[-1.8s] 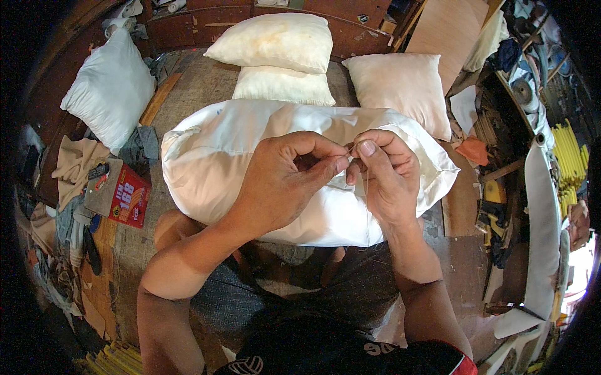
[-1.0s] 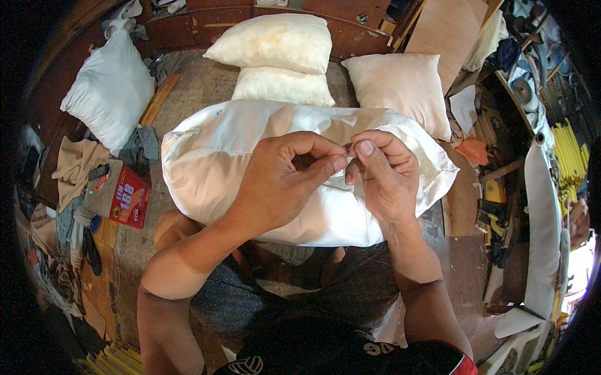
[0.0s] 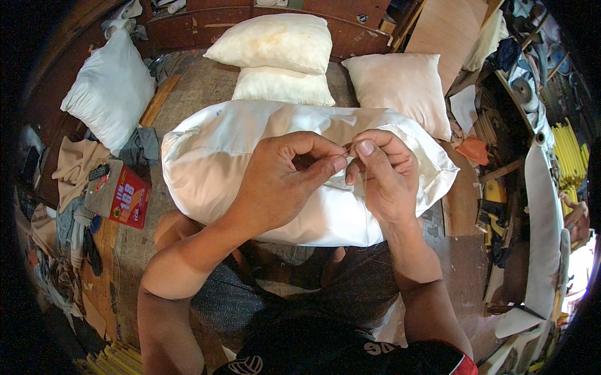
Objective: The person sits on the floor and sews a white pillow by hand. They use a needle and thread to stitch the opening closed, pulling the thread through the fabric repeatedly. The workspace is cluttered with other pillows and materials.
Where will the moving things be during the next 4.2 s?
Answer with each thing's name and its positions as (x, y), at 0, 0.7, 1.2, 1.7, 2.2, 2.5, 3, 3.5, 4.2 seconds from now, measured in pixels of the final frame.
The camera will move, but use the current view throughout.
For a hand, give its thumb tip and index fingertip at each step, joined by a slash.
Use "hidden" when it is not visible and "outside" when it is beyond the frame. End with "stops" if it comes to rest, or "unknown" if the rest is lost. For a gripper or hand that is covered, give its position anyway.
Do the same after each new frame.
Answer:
sewing needle: (349, 146) (349, 146) (344, 145) (337, 144) (347, 144) stops
white thread: (348, 157) (348, 157) (342, 148) (336, 145) (346, 153) (347, 156) stops
left hand: (341, 164)/(339, 160) (340, 164)/(338, 160) (337, 156)/(336, 150) (331, 151)/(331, 150) (339, 159)/(336, 155) (341, 162)/(340, 156) (341, 163)/(339, 158) (338, 162)/(338, 158) (336, 162)/(338, 159)
right hand: (366, 144)/(354, 138) (366, 144)/(353, 139) (355, 150)/(349, 141) (346, 156)/(344, 146) (360, 146)/(353, 140) (365, 145)/(354, 139) stops

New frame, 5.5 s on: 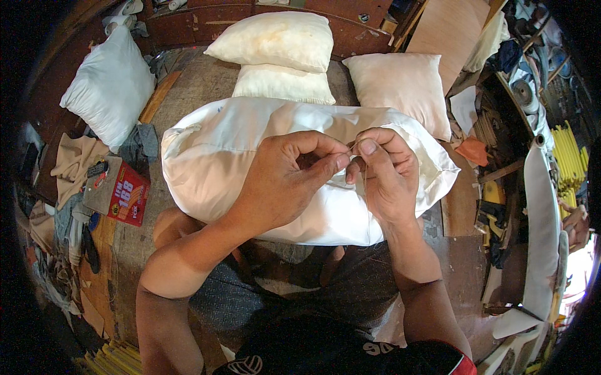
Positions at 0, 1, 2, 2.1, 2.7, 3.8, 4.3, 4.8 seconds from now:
sewing needle: (351, 144) (351, 144) (349, 148) (348, 147) hidden hidden (364, 148) (368, 162)
white thread: (352, 157) (351, 156) (348, 155) (347, 153) (345, 148) (347, 144) (341, 137) (347, 141)
left hand: (343, 162)/(342, 159) (343, 162)/(342, 158) (343, 158)/(340, 155) (344, 159)/(340, 155) (337, 155)/(339, 148) (335, 149)/(340, 135) (320, 126)/(327, 116) (333, 144)/(339, 142)
right hand: (369, 142)/(359, 139) (366, 144)/(357, 139) (360, 150)/(357, 137) (360, 151)/(357, 137) (352, 157)/(355, 146) (353, 155)/(361, 136) stops

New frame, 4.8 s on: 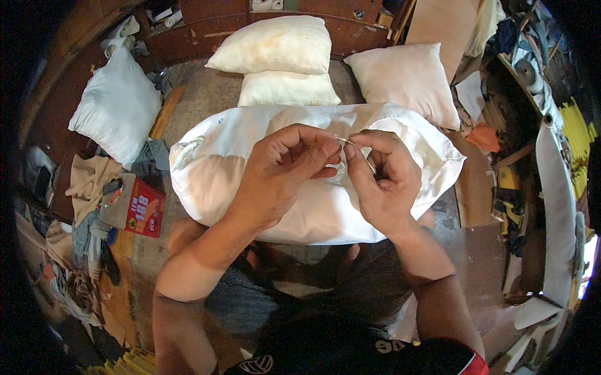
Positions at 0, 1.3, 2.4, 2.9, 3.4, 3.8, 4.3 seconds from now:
sewing needle: (364, 158) (352, 143) (353, 155) (357, 157) (361, 160) (364, 162) hidden
white thread: (341, 140) (332, 134) (329, 151) (332, 156) (331, 153) (331, 156) (337, 156)
left hand: (326, 145)/(334, 142) (315, 137)/(313, 110) (315, 161)/(321, 117) (312, 169)/(328, 126) (315, 163)/(325, 127) (317, 170)/(329, 128) (329, 163)/(327, 130)
right hand: (353, 153)/(358, 139) (349, 152)/(351, 139) (342, 159)/(340, 155) (348, 153)/(345, 151) (345, 154)/(344, 149) (340, 161)/(340, 158) (351, 150)/(349, 147)

